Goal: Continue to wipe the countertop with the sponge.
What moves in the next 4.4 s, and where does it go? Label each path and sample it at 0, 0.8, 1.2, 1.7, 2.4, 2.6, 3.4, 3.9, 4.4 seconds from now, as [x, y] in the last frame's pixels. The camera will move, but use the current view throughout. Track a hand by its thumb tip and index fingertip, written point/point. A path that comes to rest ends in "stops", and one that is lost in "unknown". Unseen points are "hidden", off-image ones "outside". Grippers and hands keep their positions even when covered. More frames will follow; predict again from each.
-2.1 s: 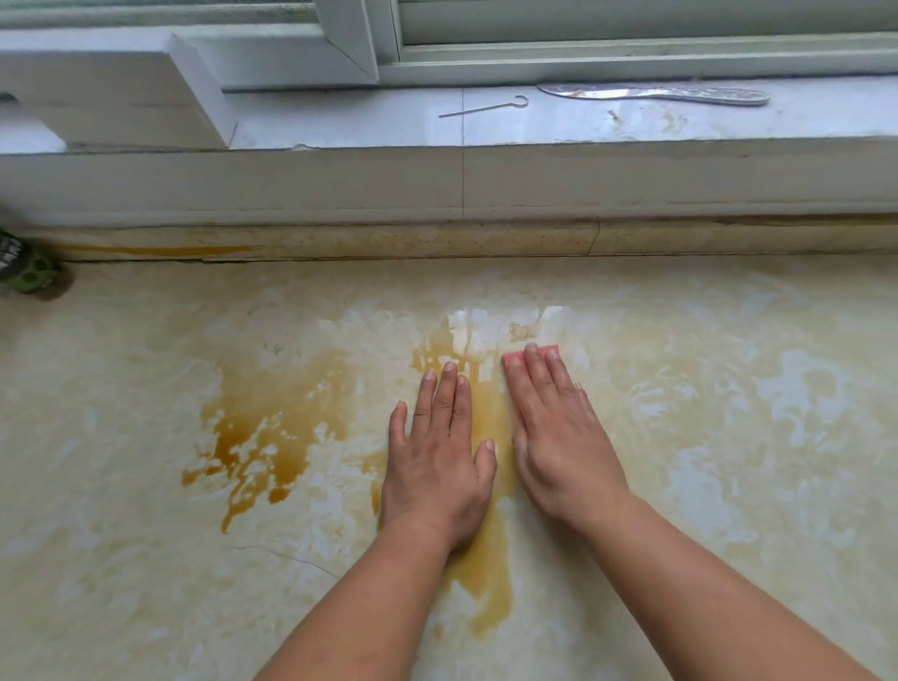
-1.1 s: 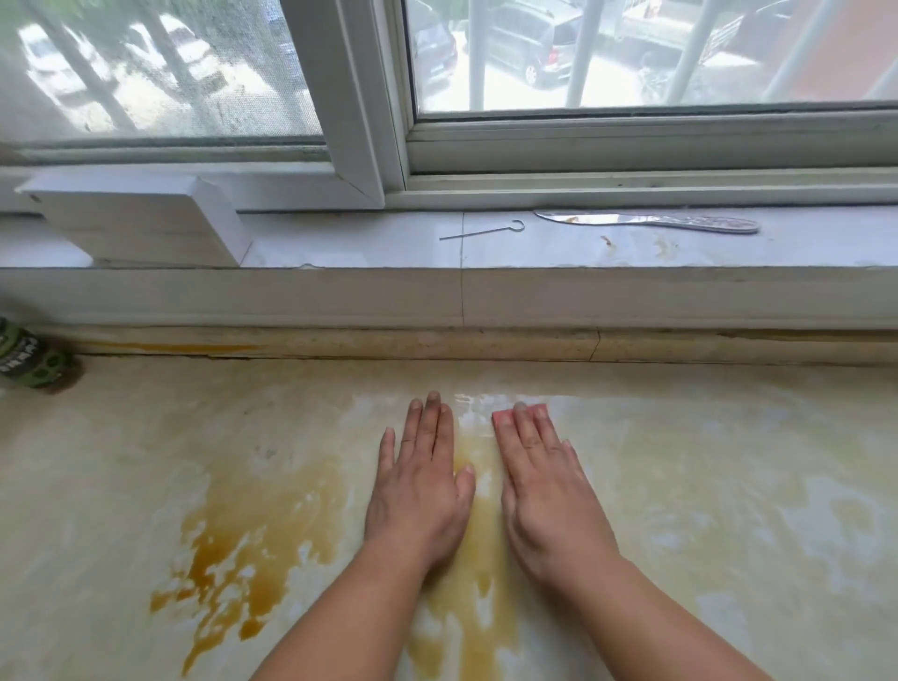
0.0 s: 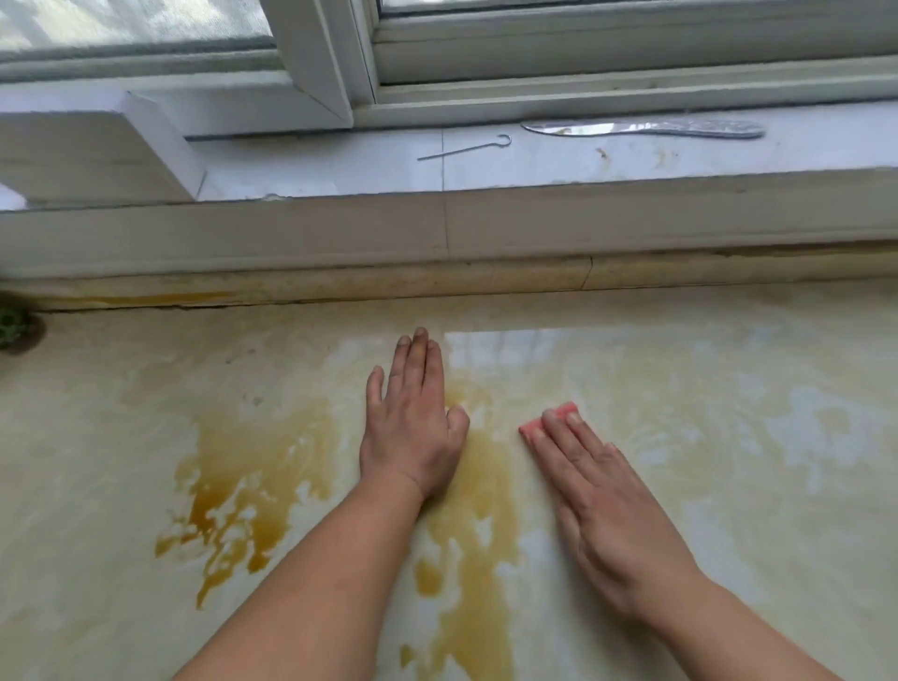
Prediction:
pink sponge: [551, 424] [494, 478] [482, 484] [478, 408] [434, 351] [435, 424] [529, 595] [468, 630] [449, 583]
left hand: [453, 403]/[428, 337] [426, 522]/[405, 440] [427, 521]/[402, 436] [429, 523]/[402, 438] [425, 525]/[397, 439] [423, 523]/[396, 438] [408, 568]/[389, 480] [388, 596]/[376, 501] [392, 596]/[375, 501]
right hand: [559, 497]/[534, 427] [478, 545]/[480, 470] [471, 553]/[467, 478] [470, 472]/[464, 404] [435, 405]/[417, 347] [451, 482]/[419, 421] outside/[511, 603] outside/[451, 636] outside/[427, 589]

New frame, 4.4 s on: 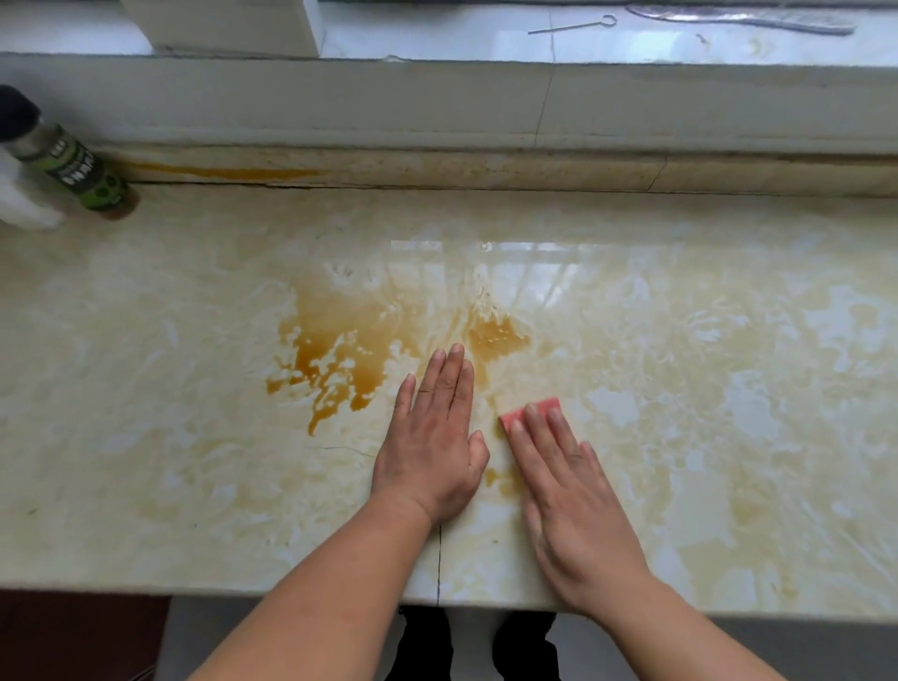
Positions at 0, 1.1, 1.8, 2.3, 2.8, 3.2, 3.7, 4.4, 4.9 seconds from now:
pink sponge: [533, 416] [536, 344] [568, 222] [575, 280] [497, 416] [493, 382] [478, 307] [513, 321] [508, 265]
left hand: [479, 429]/[462, 356] [491, 382]/[471, 315] [518, 271]/[506, 219] [513, 280]/[505, 226] [449, 358]/[437, 297] [449, 347]/[435, 288] stops
right hand: [527, 492]/[515, 418] [532, 406]/[525, 339] [554, 276]/[555, 215] [561, 334]/[559, 272] [484, 495]/[473, 417] [477, 454]/[476, 380] [462, 363]/[462, 304] [507, 388]/[499, 319] [493, 325]/[496, 260]

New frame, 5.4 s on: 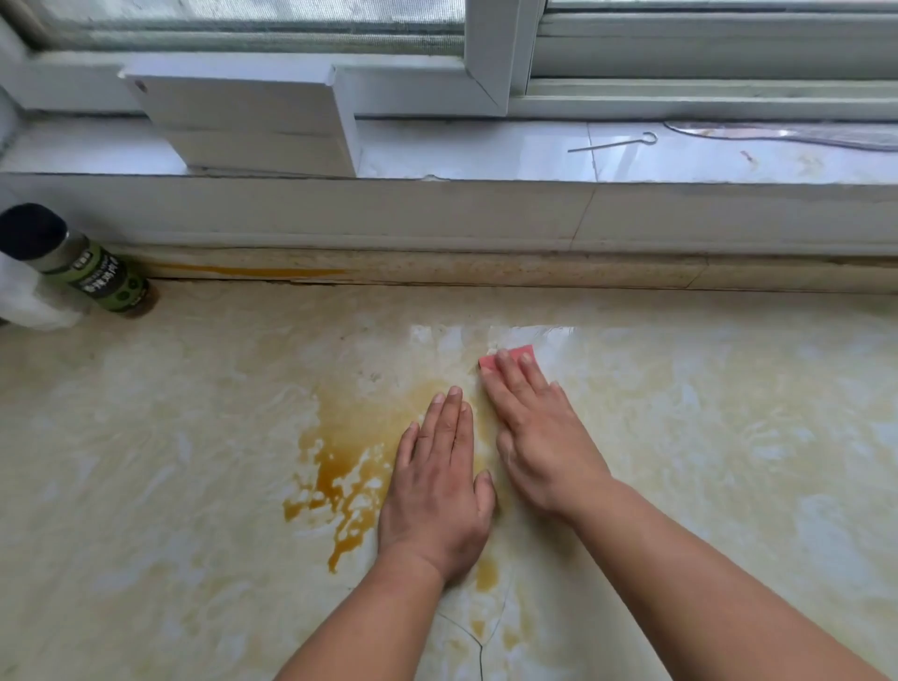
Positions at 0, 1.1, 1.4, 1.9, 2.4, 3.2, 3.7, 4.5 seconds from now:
pink sponge: [508, 362] [523, 374] [519, 375] [546, 552] [481, 533] [462, 431] [467, 452] [441, 358]
left hand: [486, 465]/[462, 395] [483, 466]/[456, 393] [483, 466]/[458, 392] [419, 492]/[396, 422] [399, 474]/[373, 403] [399, 481]/[375, 404] [399, 482]/[378, 406] [381, 487]/[373, 404]
right hand: [506, 427]/[489, 358] [515, 449]/[506, 375] [510, 438]/[501, 368] [538, 659]/[528, 559] [465, 632]/[458, 537] [453, 493]/[445, 424] [464, 521]/[450, 450] [426, 395]/[425, 344]

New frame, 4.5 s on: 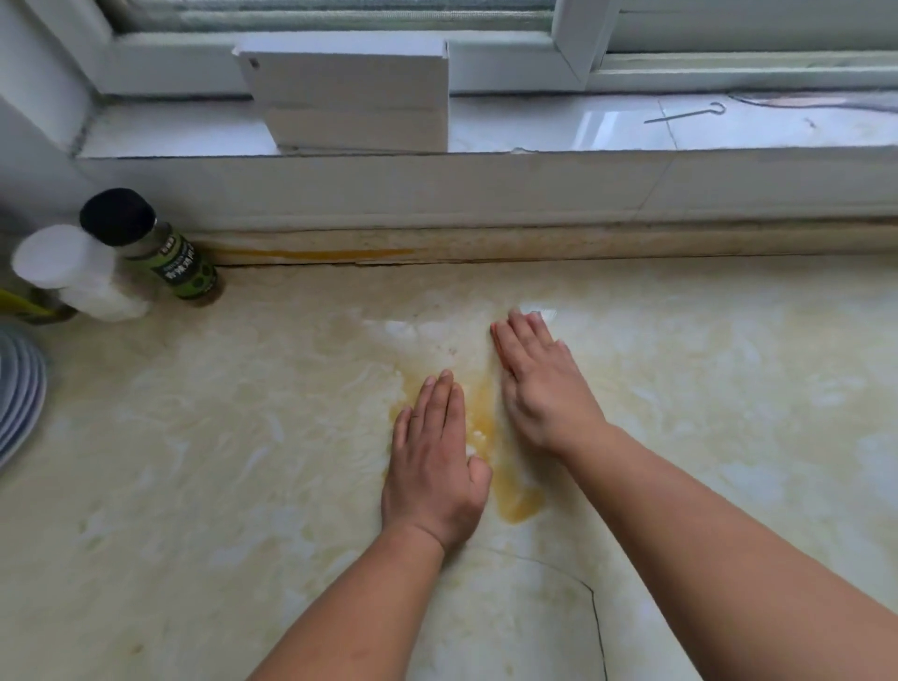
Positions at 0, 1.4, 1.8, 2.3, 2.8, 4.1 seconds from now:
pink sponge: [519, 330] [478, 399] [497, 331] [544, 303] [572, 332] [449, 418]
left hand: [478, 453]/[457, 377] [434, 438]/[427, 368] [442, 431]/[428, 366] [488, 343]/[473, 289] [487, 343]/[472, 288] [397, 440]/[385, 376]
right hand: [507, 365]/[500, 318] [467, 462]/[464, 396] [485, 377]/[485, 319] [530, 348]/[533, 292] [560, 381]/[562, 326] [440, 487]/[435, 416]

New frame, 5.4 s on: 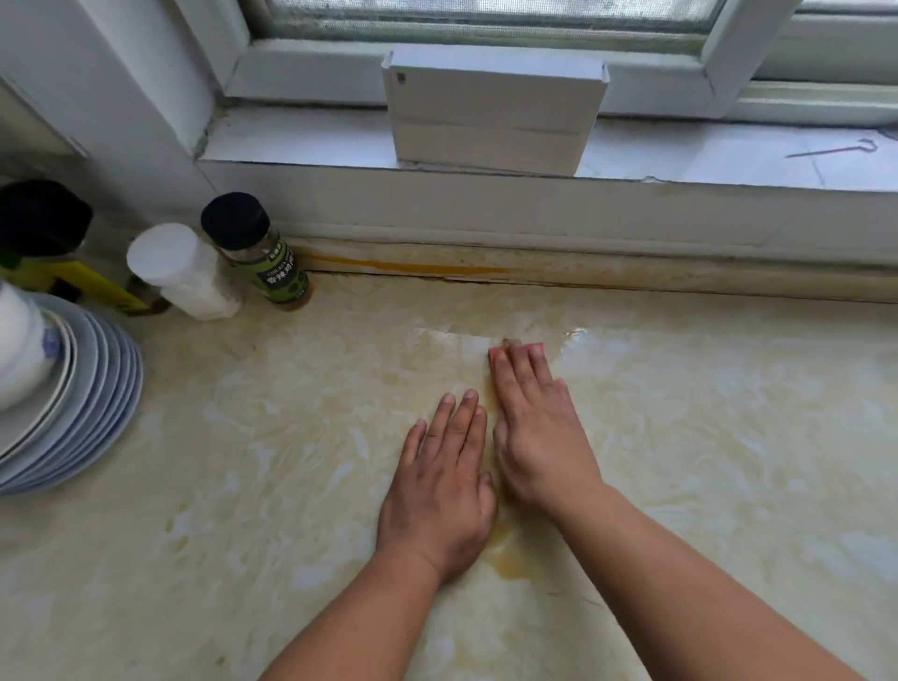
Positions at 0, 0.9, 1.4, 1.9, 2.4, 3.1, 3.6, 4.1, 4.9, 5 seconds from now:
pink sponge: [516, 357] [502, 352] [518, 468] [490, 527] [477, 506] [484, 406] [476, 364] [443, 467] [394, 506] [391, 505]
left hand: [490, 468]/[478, 400] [482, 473]/[468, 397] [461, 486]/[445, 419] [430, 520]/[416, 438] [420, 521]/[415, 439] [428, 518]/[418, 438] [426, 520]/[416, 438] [390, 525]/[395, 442] [339, 674]/[333, 575] [338, 675]/[331, 575]
right hand: [503, 411]/[502, 345] [497, 403]/[486, 342] [512, 540]/[501, 460] [475, 626]/[469, 527] [473, 588]/[462, 502] [474, 469]/[472, 396] [470, 415]/[460, 353] [448, 540]/[425, 462] [377, 587]/[381, 500] [375, 587]/[377, 501]

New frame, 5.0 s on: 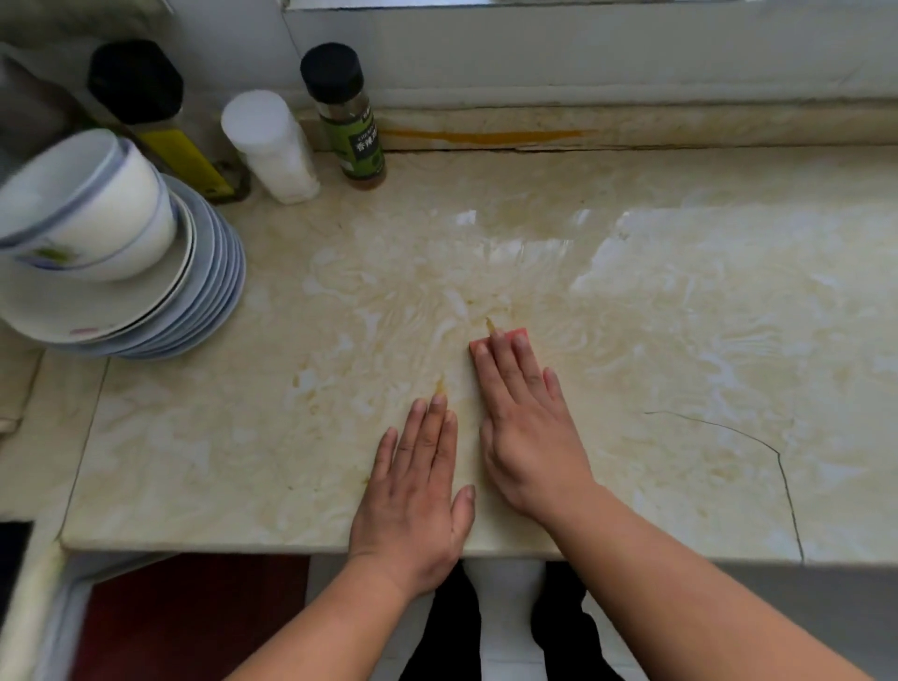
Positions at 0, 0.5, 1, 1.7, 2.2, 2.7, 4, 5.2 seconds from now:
pink sponge: [500, 345] [487, 295] [477, 264] [401, 432] [351, 457] [640, 474] [278, 386] [434, 421]
left hand: [465, 488]/[444, 417] [466, 488]/[443, 416] [465, 490]/[445, 422] [354, 460]/[338, 386] [307, 445]/[317, 390] [334, 465]/[318, 396] [245, 449]/[242, 374] [350, 441]/[355, 366]
right hand: [491, 416]/[487, 342] [477, 355]/[475, 289] [469, 311]/[468, 253] [408, 510]/[384, 438] [346, 547]/[336, 467] [625, 555]/[626, 475] [282, 458]/[265, 387] [410, 493]/[421, 418]

